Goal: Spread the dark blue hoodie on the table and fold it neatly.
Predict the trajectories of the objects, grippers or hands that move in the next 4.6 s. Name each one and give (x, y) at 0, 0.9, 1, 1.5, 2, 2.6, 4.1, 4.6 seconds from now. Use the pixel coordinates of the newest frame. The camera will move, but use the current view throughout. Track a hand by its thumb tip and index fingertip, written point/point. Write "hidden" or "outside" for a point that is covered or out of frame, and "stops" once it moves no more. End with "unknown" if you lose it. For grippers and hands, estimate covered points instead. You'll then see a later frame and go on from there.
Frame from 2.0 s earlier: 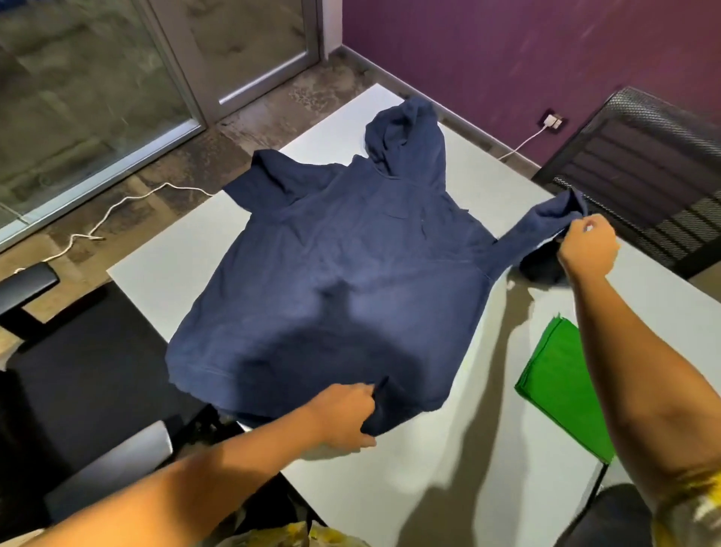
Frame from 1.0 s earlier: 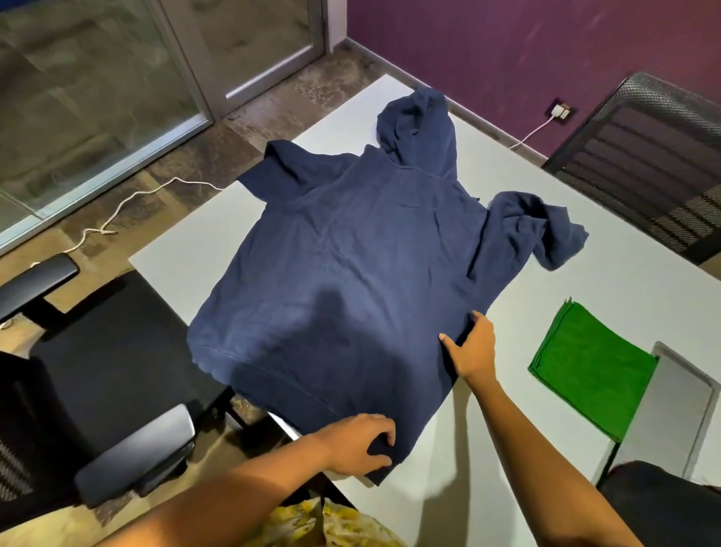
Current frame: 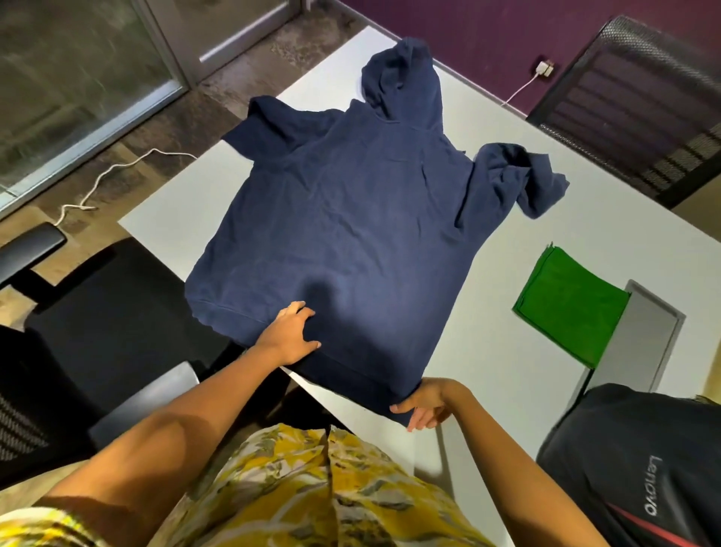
dark blue hoodie: (355, 226) (368, 211) (366, 213) (361, 201) (378, 218) (374, 209) (367, 219) (362, 215)
left hand: (320, 343)/(312, 311) (211, 278)/(192, 268) (211, 284)/(193, 280) (212, 247)/(196, 248) (227, 127)/(215, 150) (214, 82)/(223, 84) (271, 237)/(278, 210) (227, 268)/(197, 254)
right hand: (386, 411)/(401, 417) (291, 220)/(288, 220) (280, 202)/(277, 200) (287, 174)/(324, 141) (290, 180)/(334, 139) (289, 180)/(335, 132) (341, 187)/(345, 194) (348, 161)/(355, 172)

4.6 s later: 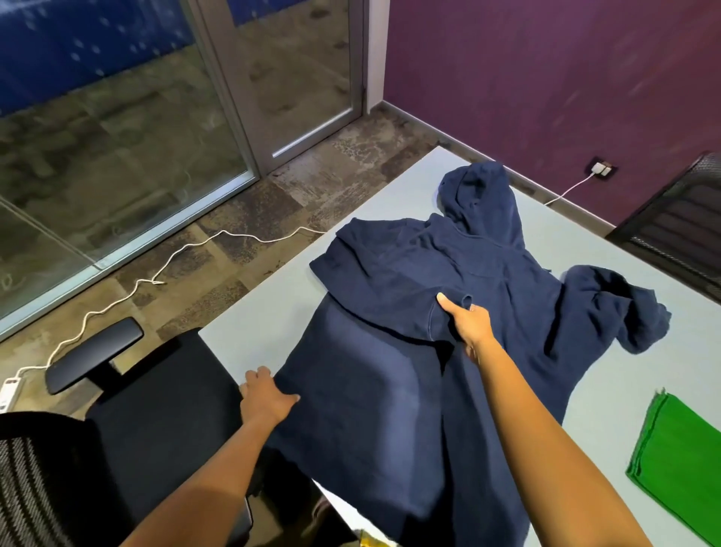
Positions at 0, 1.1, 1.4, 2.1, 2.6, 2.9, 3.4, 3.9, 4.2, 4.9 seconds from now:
dark blue hoodie: (434, 333) (465, 367) (467, 369) (469, 370) (465, 365) (468, 365) (466, 365) (466, 365) (471, 362) (470, 357)
left hand: (300, 395)/(271, 376) (410, 506)/(421, 483) (409, 519)/(416, 472) (356, 409)/(387, 435) (360, 490)/(348, 488) (379, 473)/(363, 442) (417, 443)/(422, 404) (441, 370)/(472, 334) (436, 371)/(471, 335) (477, 348)/(475, 326)
right hand: (437, 297)/(442, 307) outside outside (404, 439)/(387, 412) (431, 461)/(418, 449) (438, 445)/(426, 414) (519, 400)/(509, 396) (609, 364)/(612, 363) (638, 330)/(639, 322) (539, 369)/(536, 362)

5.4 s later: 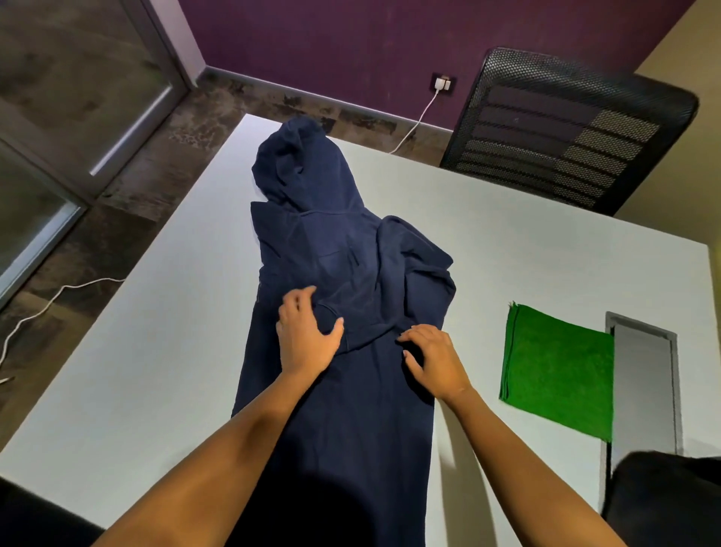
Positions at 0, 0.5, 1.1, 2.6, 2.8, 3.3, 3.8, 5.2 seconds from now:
dark blue hoodie: (344, 338) (347, 339) (345, 346) (339, 357) (339, 357) (337, 365) (303, 373) (295, 363)
left hand: (345, 320)/(313, 293) (323, 322)/(309, 334) (304, 345)/(302, 360) (220, 352)/(226, 352) (227, 364)/(230, 357) (237, 341)/(234, 345) (111, 173)/(125, 171) outside
right hand: (406, 352)/(400, 340) (403, 355)/(397, 340) (375, 353)/(380, 350) (417, 484)/(433, 511) (411, 502)/(428, 529) (394, 543)/outside (310, 532)/(322, 488) (292, 521)/(292, 524)

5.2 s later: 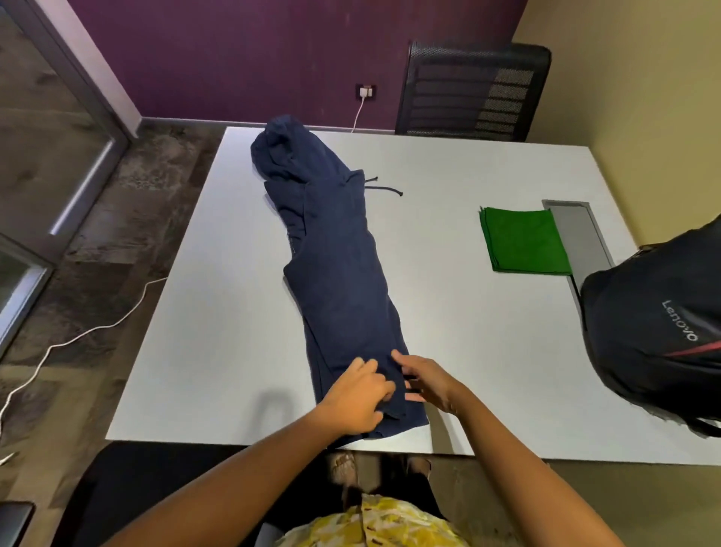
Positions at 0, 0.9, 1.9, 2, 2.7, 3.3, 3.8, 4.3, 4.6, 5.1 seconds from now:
dark blue hoodie: (341, 282) (337, 283) (335, 264) (335, 264) (329, 240) (325, 228) (343, 292) (340, 290) (342, 298) (342, 302)
left hand: (378, 409)/(382, 401) (379, 393)/(356, 331) (336, 249)/(320, 204) (333, 243)/(312, 194) (329, 246)/(302, 199) (328, 243)/(301, 199) (301, 249)/(291, 241) (323, 226)/(321, 239) (316, 248)/(317, 250) (315, 261)/(317, 262)
right hand: (390, 352)/(386, 368) (399, 355)/(398, 337) (349, 207)/(345, 206) (335, 195)/(332, 193) (261, 128)/(263, 126) (269, 115)/(277, 116) (360, 308)/(353, 291) (339, 239)/(345, 241) (347, 256)/(353, 257) (357, 257)/(356, 261)

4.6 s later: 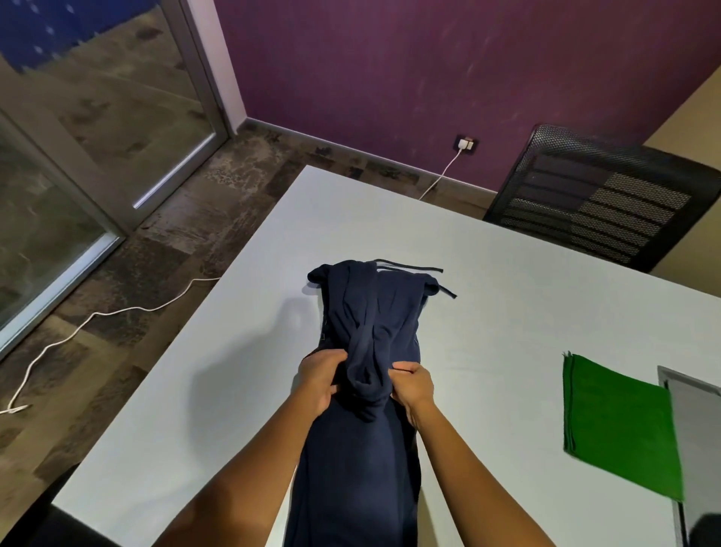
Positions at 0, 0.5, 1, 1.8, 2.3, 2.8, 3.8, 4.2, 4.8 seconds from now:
dark blue hoodie: (364, 400) (362, 408) (364, 410) (364, 415) (363, 420) (360, 428) (371, 457) (379, 477) (372, 404)
left hand: (348, 354)/(350, 351) (342, 368)/(343, 371) (347, 382)/(348, 380) (341, 416)/(337, 409) (339, 429)/(310, 418) (356, 542)/(303, 502) outside (391, 529)/(409, 495) (314, 387)/(340, 405)
right hand: (382, 370)/(390, 369) (394, 378)/(391, 384) (393, 395)/(402, 402) (423, 405)/(423, 395) (413, 427)/(421, 406) (409, 498)/(409, 475) outside outside (376, 353)/(364, 330)

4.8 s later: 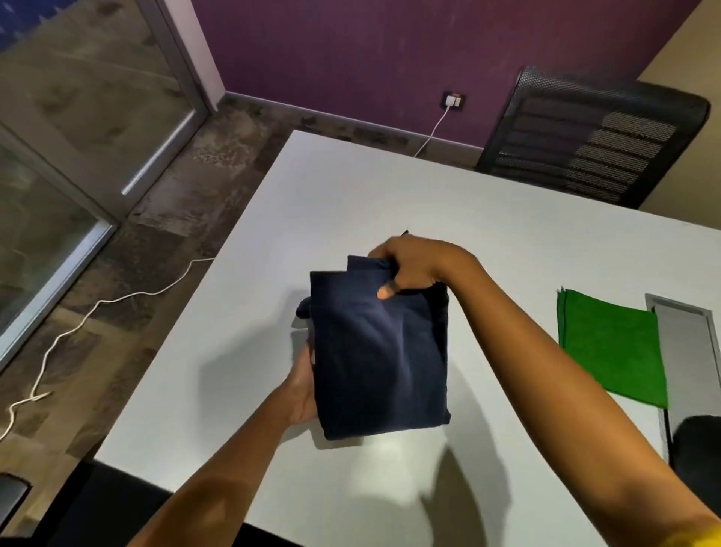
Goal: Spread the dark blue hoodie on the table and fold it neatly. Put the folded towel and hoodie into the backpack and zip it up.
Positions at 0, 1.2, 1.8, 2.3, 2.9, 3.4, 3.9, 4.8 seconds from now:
dark blue hoodie: (379, 350) (375, 348) (371, 362) (326, 358) (305, 385) (272, 319) stops
left hand: (323, 334)/(349, 349) (388, 348)/(367, 313) (423, 337)/(369, 316) (347, 322)/(325, 327) (277, 340)/(287, 346) (249, 279)/(230, 275) (293, 312)/(269, 284) (361, 335)/(341, 304)
right hand: (378, 292)/(365, 274) (397, 313)/(439, 303) (405, 345)/(399, 349) (316, 401)/(313, 370) (345, 355)/(335, 355) (298, 318)/(311, 305) (299, 323)/(310, 323) (534, 363)/(578, 363)

